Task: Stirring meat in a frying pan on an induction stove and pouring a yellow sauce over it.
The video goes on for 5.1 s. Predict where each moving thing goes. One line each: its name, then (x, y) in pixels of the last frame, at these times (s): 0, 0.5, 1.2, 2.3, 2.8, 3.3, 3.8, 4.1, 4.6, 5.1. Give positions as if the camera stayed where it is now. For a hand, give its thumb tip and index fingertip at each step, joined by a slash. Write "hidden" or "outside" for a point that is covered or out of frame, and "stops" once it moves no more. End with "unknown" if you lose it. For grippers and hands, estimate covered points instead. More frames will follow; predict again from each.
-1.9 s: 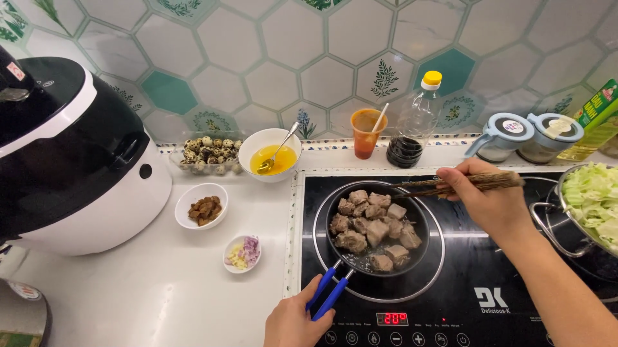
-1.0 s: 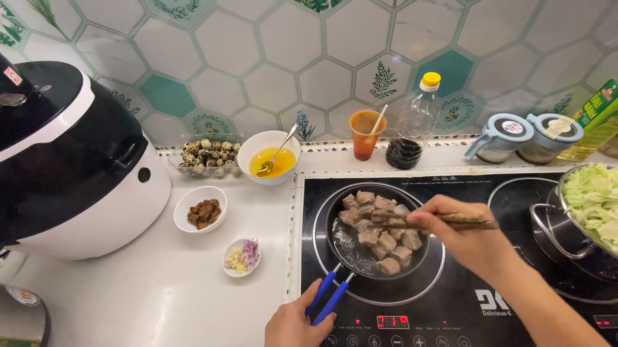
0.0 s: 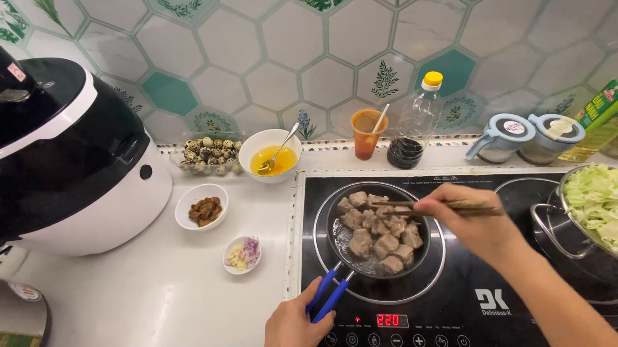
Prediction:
pair of wooden chopsticks: (436, 208) (438, 205) (442, 202) (445, 220) (430, 234) (429, 202) (414, 220) (441, 196) (422, 234) (459, 208)
left hand: (331, 314)/(321, 278) (330, 313)/(320, 279) (332, 314)/(319, 279) (330, 314)/(321, 279) (330, 314)/(319, 278) (329, 314)/(321, 279) (330, 313)/(320, 279) (331, 314)/(320, 279) (330, 315)/(321, 280) outside
right hand: (420, 211)/(417, 211) (430, 193)/(428, 205) (429, 198)/(426, 203) (429, 210)/(429, 223) (418, 235)/(413, 237) (423, 191)/(421, 202) (402, 221)/(400, 224) (430, 190)/(426, 197) (404, 236)/(404, 242) (444, 198)/(446, 213)

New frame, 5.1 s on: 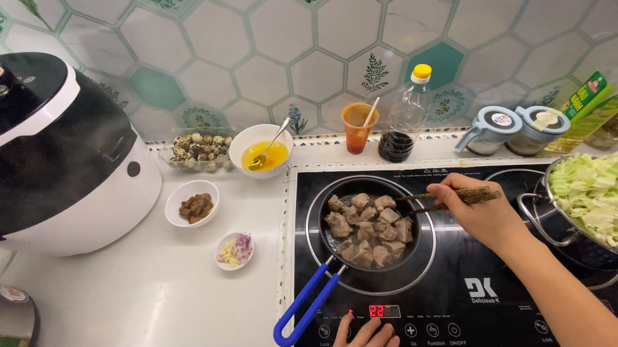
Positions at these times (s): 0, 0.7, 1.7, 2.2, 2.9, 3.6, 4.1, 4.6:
pair of wooden chopsticks: (447, 198) (434, 229) (446, 201) (439, 219) (424, 192) (432, 198) (444, 215) (445, 195)
chunks of meat: (369, 228) (355, 219) (368, 219) (364, 227) (368, 224) (368, 225) (363, 232) (367, 226)
left hand: (398, 343)/(399, 340) (321, 315)/(302, 298) stops
right hand: (433, 189)/(435, 203) (428, 207)/(421, 226) (429, 199)/(426, 202) (425, 216)/(420, 220) (412, 186)/(407, 192) (419, 194)/(413, 196) (436, 201)/(433, 214) (429, 191)/(425, 196)

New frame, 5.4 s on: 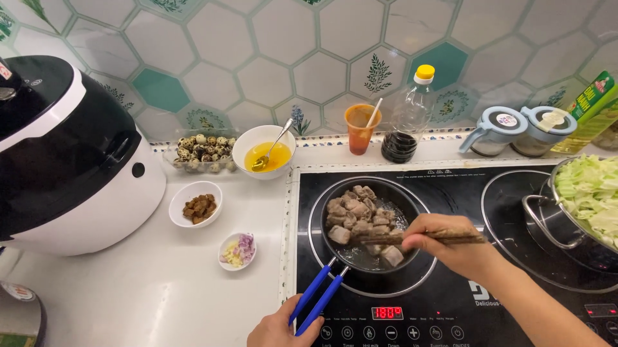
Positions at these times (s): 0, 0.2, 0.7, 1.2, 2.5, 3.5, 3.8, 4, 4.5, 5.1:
pair of wooden chopsticks: (420, 238) (446, 217) (448, 209) (423, 237) (434, 193) (417, 184) (405, 207) (401, 230) (424, 186) (418, 208)
chunks of meat: (363, 222) (369, 221) (368, 223) (365, 221) (370, 222) (372, 225) (372, 228) (370, 227) (372, 227) (369, 234)
right hand: (406, 242)/(404, 246) (434, 215)/(430, 220) (428, 200)/(434, 216) (409, 235)/(407, 241) (420, 189)/(417, 191) (399, 179)/(400, 183) (393, 195)/(398, 208) (388, 222)/(387, 228) (408, 181)/(406, 186) (408, 202)/(402, 206)

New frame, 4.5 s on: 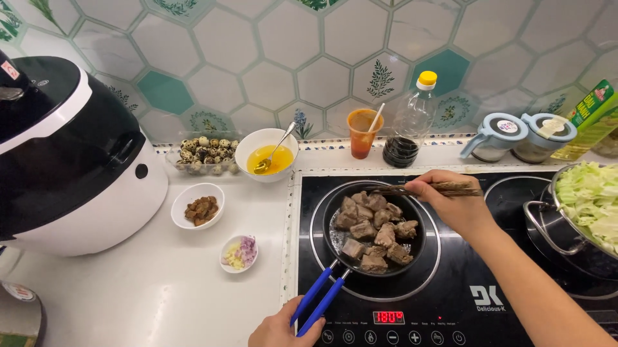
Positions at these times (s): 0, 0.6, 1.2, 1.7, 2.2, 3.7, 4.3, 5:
pair of wooden chopsticks: (425, 189) (419, 211) (440, 203) (470, 215) (429, 227) (405, 258) (412, 229) (412, 198)
right hand: (409, 184)/(407, 189) (409, 205)/(403, 209) (428, 195)/(422, 200) (458, 193)/(455, 212) (412, 237)/(407, 234) (380, 258)/(385, 262) (403, 214)/(399, 230) (404, 185)/(396, 194)

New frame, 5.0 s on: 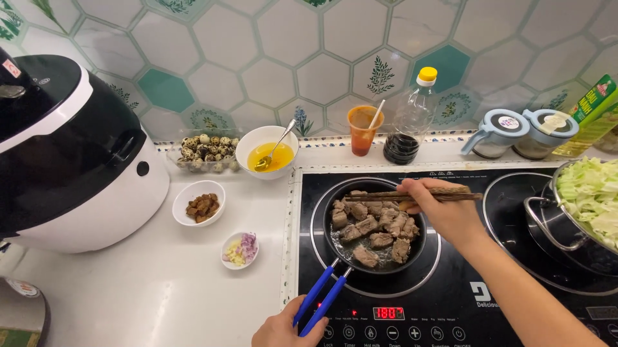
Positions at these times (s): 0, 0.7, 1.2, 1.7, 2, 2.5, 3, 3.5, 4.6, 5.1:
pair of wooden chopsticks: (413, 196) (428, 253) (432, 240) (432, 246) (433, 222) (426, 202) (434, 198) (456, 208) (447, 190) (421, 200)
right hand: (406, 182)/(397, 191) (412, 266)/(408, 252) (419, 244)/(416, 247) (416, 255)/(414, 249) (424, 217)/(416, 222) (410, 200)/(420, 204) (415, 202)/(417, 202) (437, 195)/(444, 212) (425, 182)/(437, 194) (401, 197)/(402, 201)

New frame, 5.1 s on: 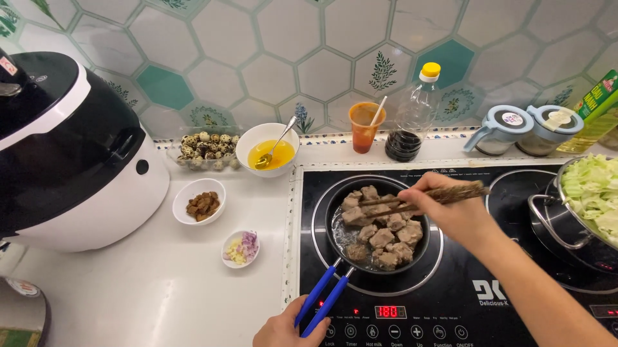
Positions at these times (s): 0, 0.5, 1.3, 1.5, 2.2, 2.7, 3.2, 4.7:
pair of wooden chopsticks: (425, 200) (422, 201) (436, 200) (442, 199) (448, 192) (458, 202) (441, 201) (430, 184)
right hand: (404, 196)/(405, 201) (405, 195)/(407, 202) (421, 192)/(422, 201) (426, 195)/(426, 204) (429, 184)/(436, 198) (435, 187)/(440, 204) (428, 196)/(425, 203) (410, 175)/(416, 189)

